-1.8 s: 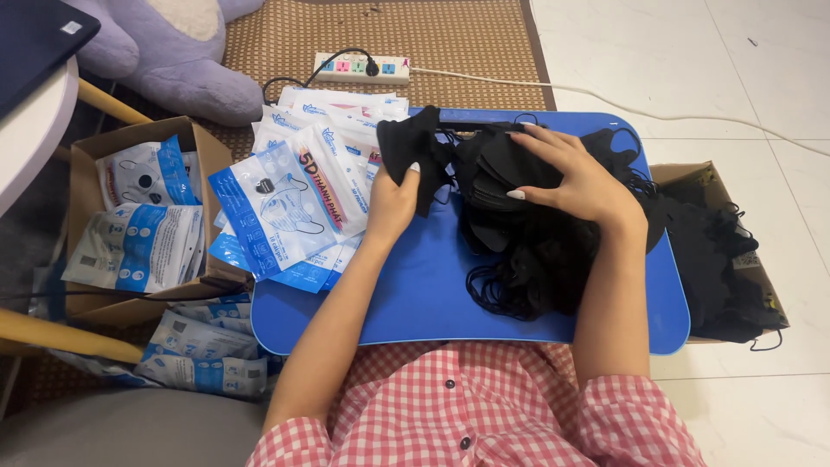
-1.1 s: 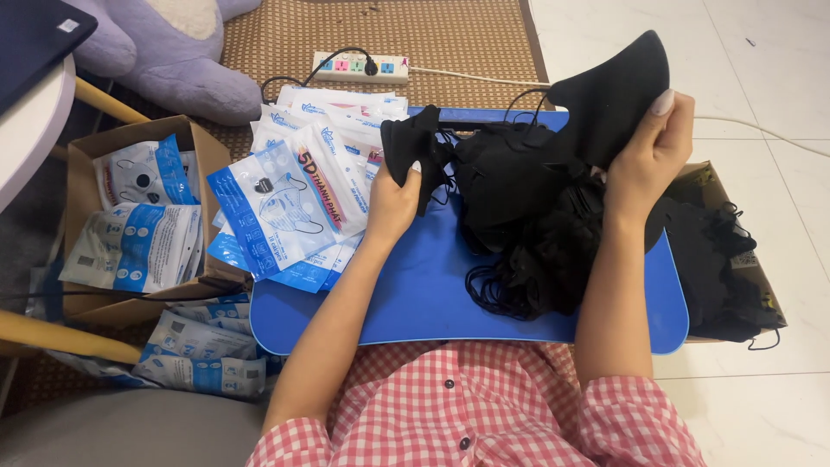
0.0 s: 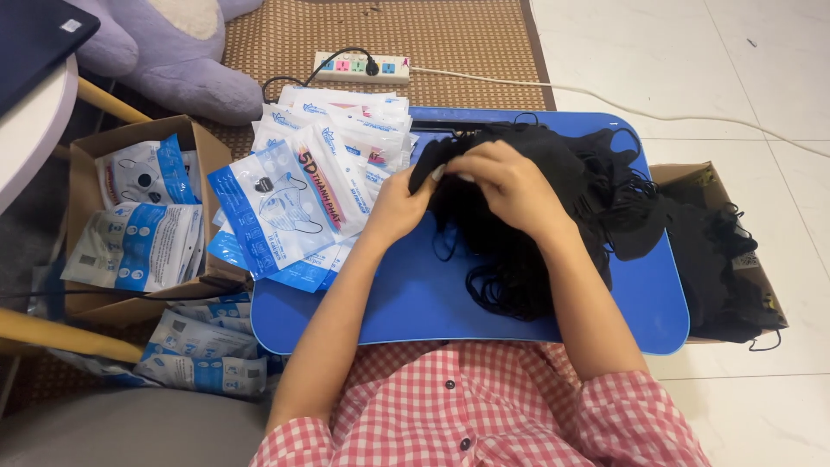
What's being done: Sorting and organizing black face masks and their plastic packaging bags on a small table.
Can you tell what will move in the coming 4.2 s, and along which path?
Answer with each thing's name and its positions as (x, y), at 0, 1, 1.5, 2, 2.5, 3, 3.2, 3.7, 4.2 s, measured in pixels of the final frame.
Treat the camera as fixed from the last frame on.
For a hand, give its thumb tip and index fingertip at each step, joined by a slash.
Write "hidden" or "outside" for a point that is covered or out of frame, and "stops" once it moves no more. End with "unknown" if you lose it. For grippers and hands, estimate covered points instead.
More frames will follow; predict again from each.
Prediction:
stack of black face masks: (434, 162) (426, 161) (438, 184) (433, 165) (416, 151) (401, 148) stops
black face mask: (460, 201) (458, 248) (444, 178) hidden hidden hidden hidden hidden hidden
black face mask: hidden hidden hidden hidden (525, 169) (556, 140) (547, 140) (600, 123) (453, 157)
left hand: (434, 175)/(440, 182) (414, 144)/(416, 181) (456, 182)/(448, 181) (434, 171)/(436, 156) (413, 146)/(416, 150) (389, 129)/(388, 141) (400, 127)/(392, 140) (401, 135)/(401, 135) (411, 143)/(425, 145)
right hand: (469, 171)/(447, 167) (468, 214)/(456, 211) (461, 151)/(454, 144) (487, 150)/(475, 124) (527, 151)/(527, 134) (588, 111)/(571, 121) (574, 108)/(570, 109) (632, 100)/(615, 111) (504, 133)/(500, 133)

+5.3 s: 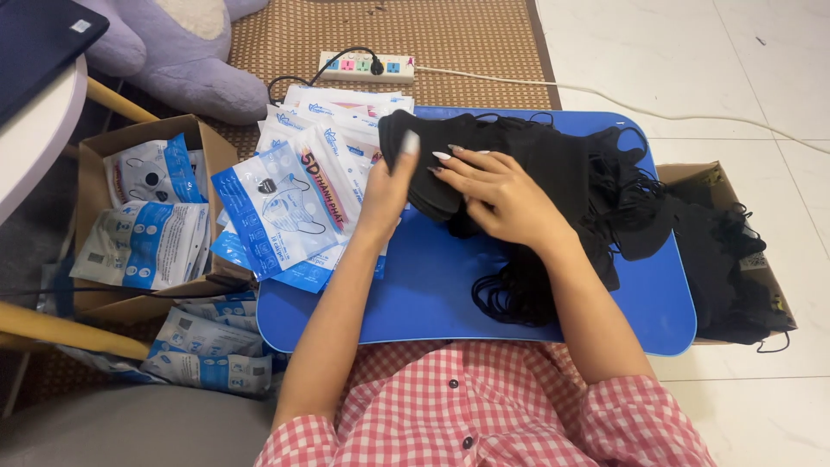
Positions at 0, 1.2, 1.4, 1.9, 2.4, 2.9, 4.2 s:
stack of black face masks: (421, 162) (415, 157) (414, 160) (428, 162) (422, 164) (416, 171) (411, 144)
black face mask: hidden (563, 162) (565, 167) (489, 198) (543, 138) (437, 154) hidden
left hand: (415, 145)/(406, 146) (405, 164)/(400, 156) (410, 148)/(409, 142) (434, 155)/(429, 150) (427, 146)/(406, 151) (411, 131)/(417, 147) (407, 155)/(396, 136)
right hand: (464, 193)/(435, 172) (573, 122)/(585, 113) (595, 111)/(595, 103) (487, 155)/(492, 121) (590, 125)/(593, 109) (453, 185)/(429, 182) (509, 180)/(510, 143)

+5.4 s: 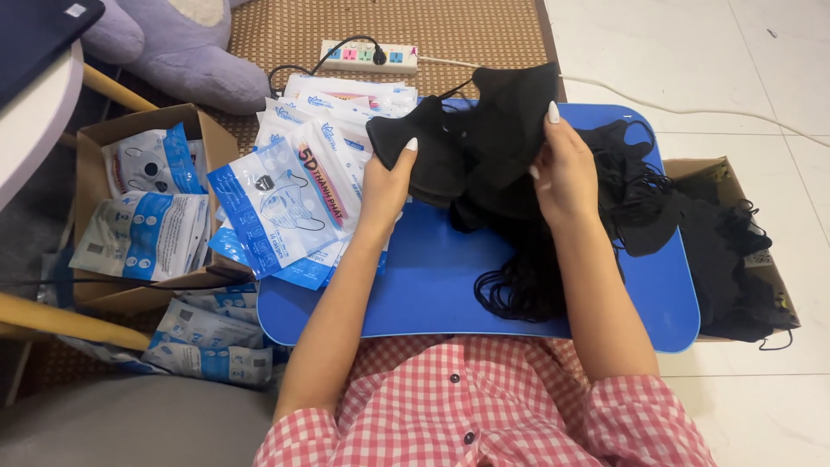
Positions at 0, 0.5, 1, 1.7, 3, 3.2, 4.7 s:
stack of black face masks: (418, 149) (408, 148) (430, 140) (418, 143) (438, 159) (407, 141) (415, 140)
black face mask: (508, 119) (456, 125) (436, 133) hidden hidden hidden hidden
black face mask: hidden hidden hidden hidden hidden (494, 162) (447, 214)
left hand: (415, 138)/(405, 142) (414, 149)/(418, 156) (390, 132)/(418, 135) (405, 130)/(406, 132) (415, 130)/(419, 134) (383, 129)/(382, 144) (400, 134)/(405, 125)
right hand: (550, 118)/(535, 116) (474, 149)/(474, 164) (463, 158)/(439, 171) (472, 163)/(480, 147) (506, 143)/(513, 141) (502, 174)/(502, 160) (452, 179)/(432, 172)

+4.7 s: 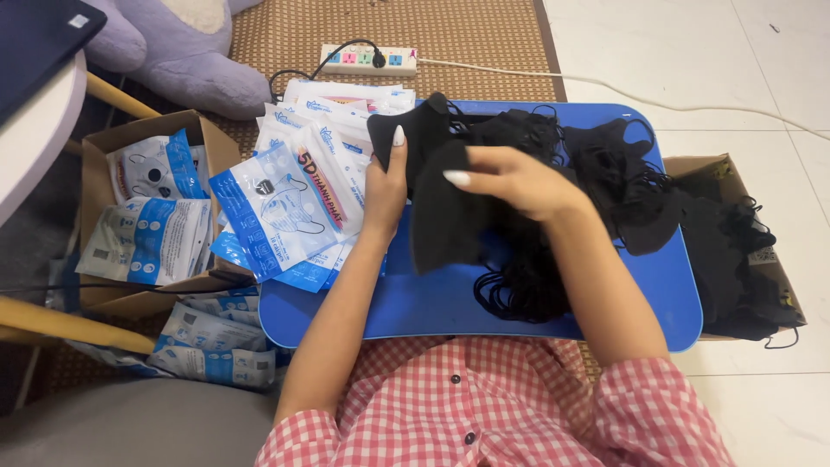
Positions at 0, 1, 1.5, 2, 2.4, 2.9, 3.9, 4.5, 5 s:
stack of black face masks: (415, 140) (428, 161) (403, 139) (408, 143) (412, 144) (427, 154) (441, 160) (442, 144) (436, 117)
black face mask: (447, 214) (435, 154) hidden hidden hidden hidden hidden hidden hidden
black face mask: hidden hidden (498, 171) (498, 171) (534, 129) (426, 144) hidden hidden hidden
left hand: (399, 135)/(405, 126) (437, 141)/(432, 144) (391, 126)/(383, 135) (398, 132)/(390, 137) (394, 134)/(399, 134) (442, 150)/(435, 153) (452, 178)/(440, 145) (441, 172)/(429, 154) (436, 138)/(435, 118)
right hand: (452, 178)/(432, 172) (433, 125)/(425, 110) (508, 237)/(498, 180) (561, 150)/(560, 152) (585, 116)/(573, 101) (448, 138)/(438, 119) (418, 174)/(430, 132) (427, 161)/(447, 101) (438, 168)/(447, 125)

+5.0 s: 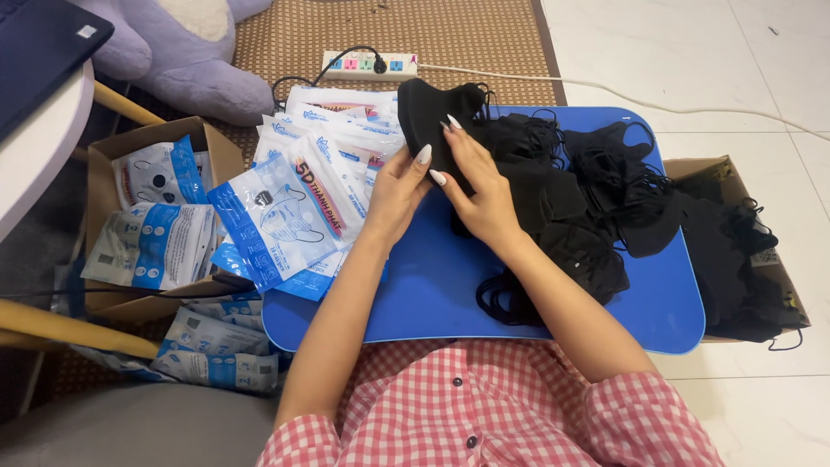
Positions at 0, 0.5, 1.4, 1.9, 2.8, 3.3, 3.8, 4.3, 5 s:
left hand: (435, 143)/(434, 124) (428, 149)/(437, 134) (418, 150)/(429, 136) (423, 146)/(432, 131) (414, 145)/(435, 137) stops
right hand: (438, 173)/(446, 131) (431, 179)/(465, 120) (431, 186)/(457, 128) (474, 163)/(480, 117) (446, 173)/(466, 124) (484, 156)/(491, 114) (479, 159)/(472, 120) (433, 179)/(461, 123) (478, 156)/(482, 113)

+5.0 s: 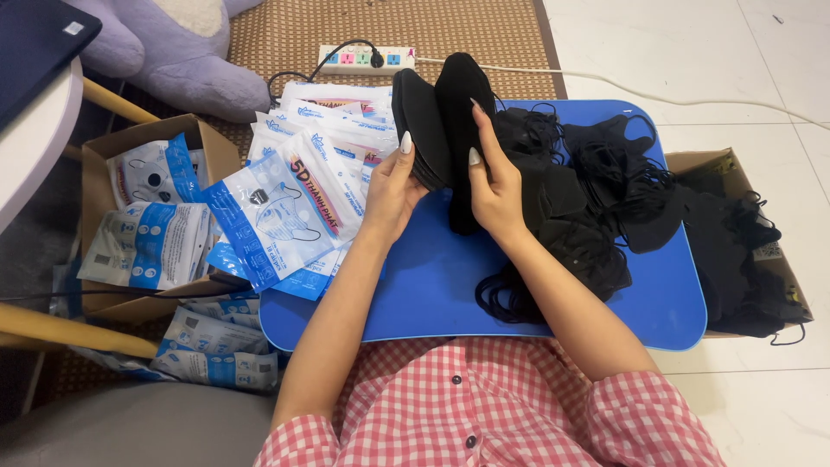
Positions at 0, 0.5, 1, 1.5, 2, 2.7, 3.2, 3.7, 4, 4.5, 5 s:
right hand: (476, 151)/(478, 107) (430, 173)/(478, 106) (478, 154)/(476, 108) (448, 163)/(473, 109) (474, 154)/(486, 107) (470, 157)/(469, 114) (429, 176)/(467, 112) (468, 156)/(465, 114) (439, 172)/(464, 116) (455, 160)/(469, 113) (448, 165)/(467, 113)

